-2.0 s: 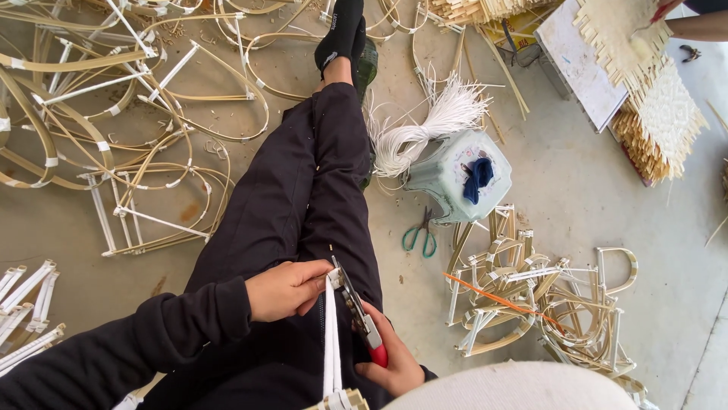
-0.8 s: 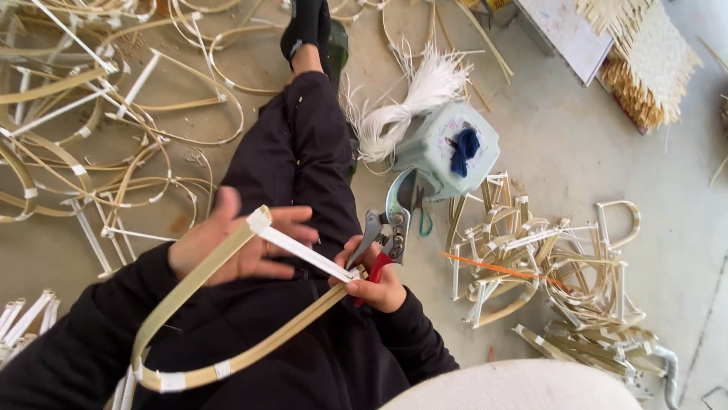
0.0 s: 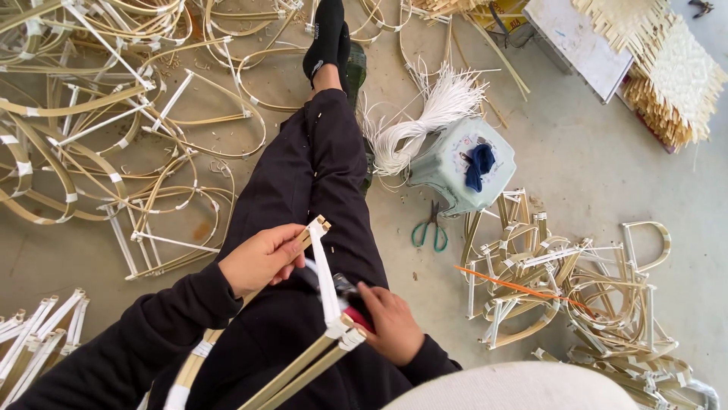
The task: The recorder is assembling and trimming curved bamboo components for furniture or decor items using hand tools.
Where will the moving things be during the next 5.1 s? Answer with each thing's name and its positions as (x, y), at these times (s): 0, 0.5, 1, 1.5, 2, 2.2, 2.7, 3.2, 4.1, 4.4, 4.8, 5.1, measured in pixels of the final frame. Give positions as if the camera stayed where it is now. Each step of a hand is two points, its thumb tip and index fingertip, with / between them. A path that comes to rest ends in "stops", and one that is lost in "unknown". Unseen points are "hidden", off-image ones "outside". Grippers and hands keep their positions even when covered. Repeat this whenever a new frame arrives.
dark blue cloth: (478, 167) (478, 167) (478, 167) (478, 167) (478, 167) (478, 167) (478, 167) (478, 167) (478, 167) (486, 167) (438, 190) (406, 181)
D-shaped bamboo frame with white crossbar: (290, 330) (321, 339) (341, 339) (342, 222) (335, 231) (325, 237) (315, 237) (331, 249) (386, 194) (385, 219) (354, 199) (361, 206)
left hand: (301, 247)/(313, 249) (325, 277)/(337, 283) (331, 274)/(341, 278) (290, 155)/(296, 136) (293, 163)/(302, 160) (275, 160)/(275, 126) (242, 134)/(266, 139) (274, 167)/(296, 183) (333, 233)/(339, 218) (329, 247)/(341, 229) (323, 248)/(339, 234) (320, 258)/(331, 255)
right hand: (354, 323)/(364, 276) (339, 269)/(353, 250) (340, 258)/(360, 238) (357, 310)/(362, 270) (344, 320)/(350, 285) (352, 314)/(355, 283) (355, 303)/(359, 274) (372, 296)/(366, 282) (437, 224)/(445, 208) (469, 175)/(490, 162) (436, 203)/(437, 187) (402, 200)/(392, 182)

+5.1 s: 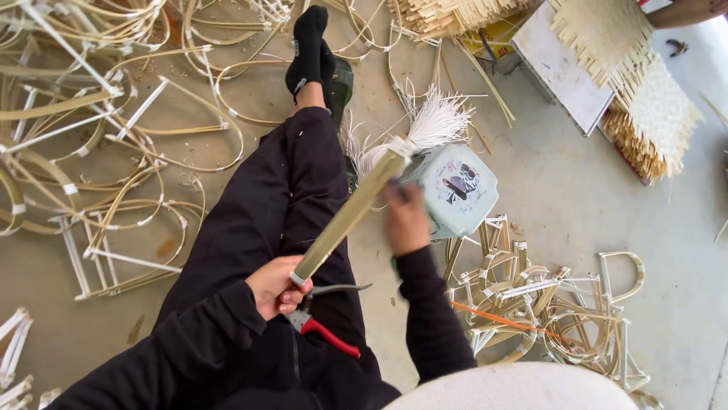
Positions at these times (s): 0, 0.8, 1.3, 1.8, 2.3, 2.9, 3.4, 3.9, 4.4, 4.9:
dark blue cloth: (397, 190) (362, 287) (324, 299) (330, 291) (347, 300) (346, 271) (350, 231) (381, 219) (391, 252) (448, 184)
D-shaped bamboo frame with white crossbar: (350, 214) (337, 236) (328, 239) (335, 201) (369, 248) (350, 269) (349, 261) (348, 269) (89, 109) hidden
left hand: (307, 265)/(319, 263) (303, 272)/(323, 234) (300, 275)/(321, 229) (296, 244)/(300, 203) (290, 261)/(315, 271) (316, 294)/(338, 272) (310, 283)/(330, 261) (312, 286)/(335, 269) (155, 215)/(113, 186) (231, 255)/(231, 241)
right hand: (391, 209)/(381, 191) (387, 256)/(376, 258) (332, 273)/(331, 239) (352, 271)/(350, 244) (365, 258)/(357, 250) (367, 255)/(363, 251) (364, 232)/(361, 216) (380, 233)/(383, 219) (395, 248)/(395, 225) (399, 259)/(411, 249)

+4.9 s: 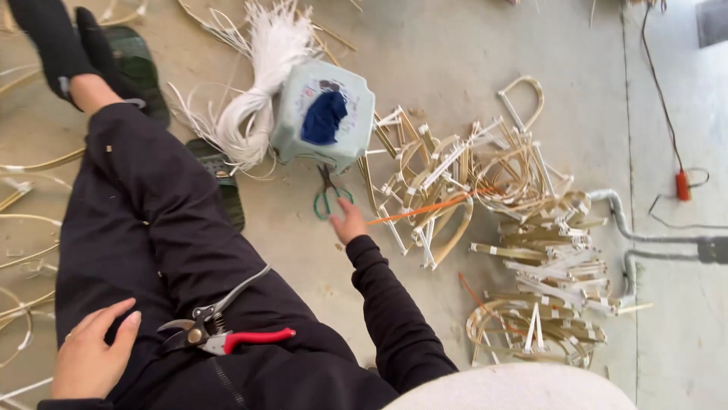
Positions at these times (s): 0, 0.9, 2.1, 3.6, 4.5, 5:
D-shaped bamboo frame with white crossbar: hidden (387, 250) (249, 234) (217, 305) (219, 309) (221, 310)
left hand: (134, 317)/(128, 300) (148, 305)/(143, 286) (139, 274)/(141, 267) (188, 326)/(182, 333) (144, 320)/(139, 296) (150, 320)/(166, 300)
right hand: (336, 212)/(343, 196) (353, 267)/(358, 262) (304, 319)/(290, 273) (239, 302)/(239, 296) (296, 360)/(285, 329) (291, 375)/(281, 351)

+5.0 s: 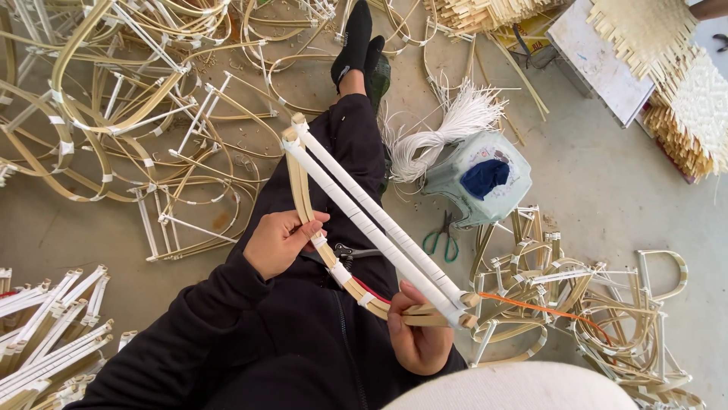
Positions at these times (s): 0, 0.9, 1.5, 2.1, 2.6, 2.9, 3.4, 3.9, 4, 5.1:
red-handled pruning shears: (347, 262) (347, 262) (347, 262) (375, 256) (372, 281) (371, 288) (365, 268) (419, 214) (416, 210) (385, 281)
D-shaped bamboo frame with white crossbar: (370, 239) (352, 245) (256, 258) (267, 277) (334, 334) (338, 337) (287, 339) (296, 262) (287, 292) (337, 329)
left hand: (317, 222)/(327, 218) (300, 185)/(313, 181) (255, 154)/(277, 156) (293, 203)/(313, 188) (337, 256)/(348, 264) (336, 268)/(347, 272) (325, 267)/(339, 269) (283, 190)/(295, 159) (290, 209)/(315, 196) (337, 253)/(341, 254)
right hand: (396, 313)/(409, 283) (378, 310)/(389, 272) (356, 288)/(371, 230) (399, 279)/(399, 271) (383, 347)/(374, 286) (380, 348)/(372, 286) (364, 313)/(363, 294) (381, 252)/(388, 223) (375, 258)/(380, 225) (381, 340)/(374, 304)

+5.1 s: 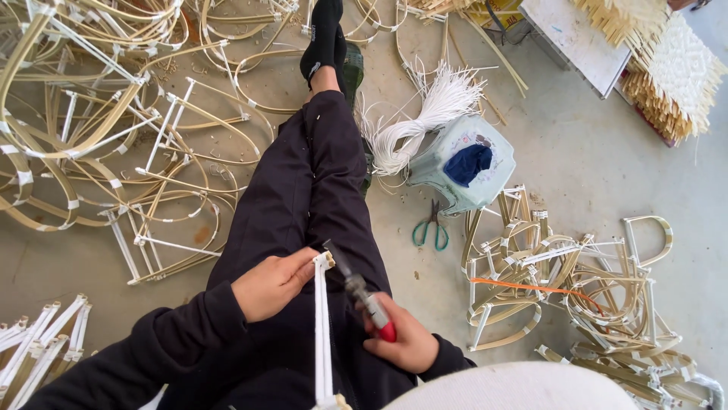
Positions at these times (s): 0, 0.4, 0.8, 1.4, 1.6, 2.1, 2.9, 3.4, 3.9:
red-handled pruning shears: (364, 296) (362, 303) (357, 306) (348, 305) (358, 313) (377, 281) (306, 305) (312, 269) (320, 226)
D-shaped bamboo frame with white crossbar: (322, 342) (315, 351) (319, 356) (315, 354) (333, 359) (214, 314) (249, 193) (54, 79) hidden
left hand: (317, 263)/(322, 262) (319, 270)/(317, 284) (319, 276)/(319, 289) (312, 280)/(312, 294) (334, 295)/(333, 310) (308, 249)/(308, 264) (239, 105)/(252, 68) (150, 144)/(127, 131) (317, 272)/(316, 259)
right hand: (370, 346)/(361, 310) (370, 358)/(359, 285) (357, 356)/(356, 287) (352, 340)/(352, 303) (371, 361)/(362, 332) (373, 314)/(369, 309) (346, 300)/(327, 284) (333, 293)/(323, 264) (323, 258)/(320, 243)

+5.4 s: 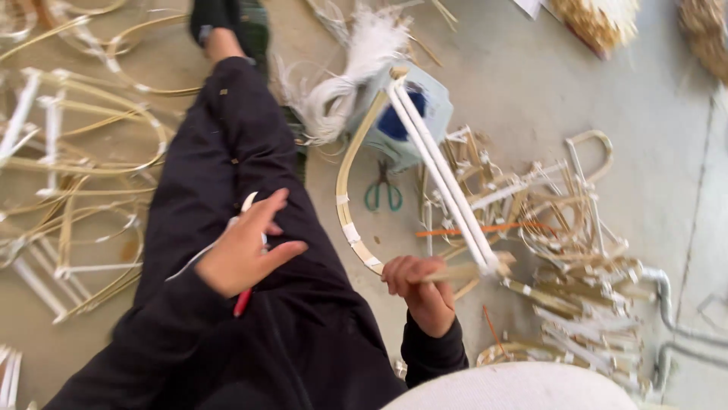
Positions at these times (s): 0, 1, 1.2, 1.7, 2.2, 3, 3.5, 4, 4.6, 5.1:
red-handled pruning shears: (241, 268) (253, 289) (253, 289) (253, 289) (265, 249) (337, 243) (330, 304) (317, 309) (306, 277) (341, 203)
D-shaped bamboo frame with white crossbar: (409, 194) (307, 263) (311, 258) (244, 254) (200, 330) (199, 363) (298, 360) (302, 363) (253, 367) (211, 253)
left hand: (294, 247)/(280, 195) (252, 220)/(266, 208) (254, 220)/(269, 211) (172, 170)/(191, 155) (216, 244)/(222, 246) (252, 266)/(274, 262) (265, 282)/(281, 283) (272, 288)/(286, 290) (274, 280)/(288, 276) (177, 187)/(174, 149)
right hand: (418, 278)/(405, 274) (360, 337)/(341, 338) (364, 331)/(347, 329) (293, 326)/(281, 318) (265, 273)/(268, 281) (325, 295)/(331, 250) (350, 360)/(336, 298) (327, 350)/(315, 313) (312, 306)/(312, 292) (312, 242)/(315, 217)

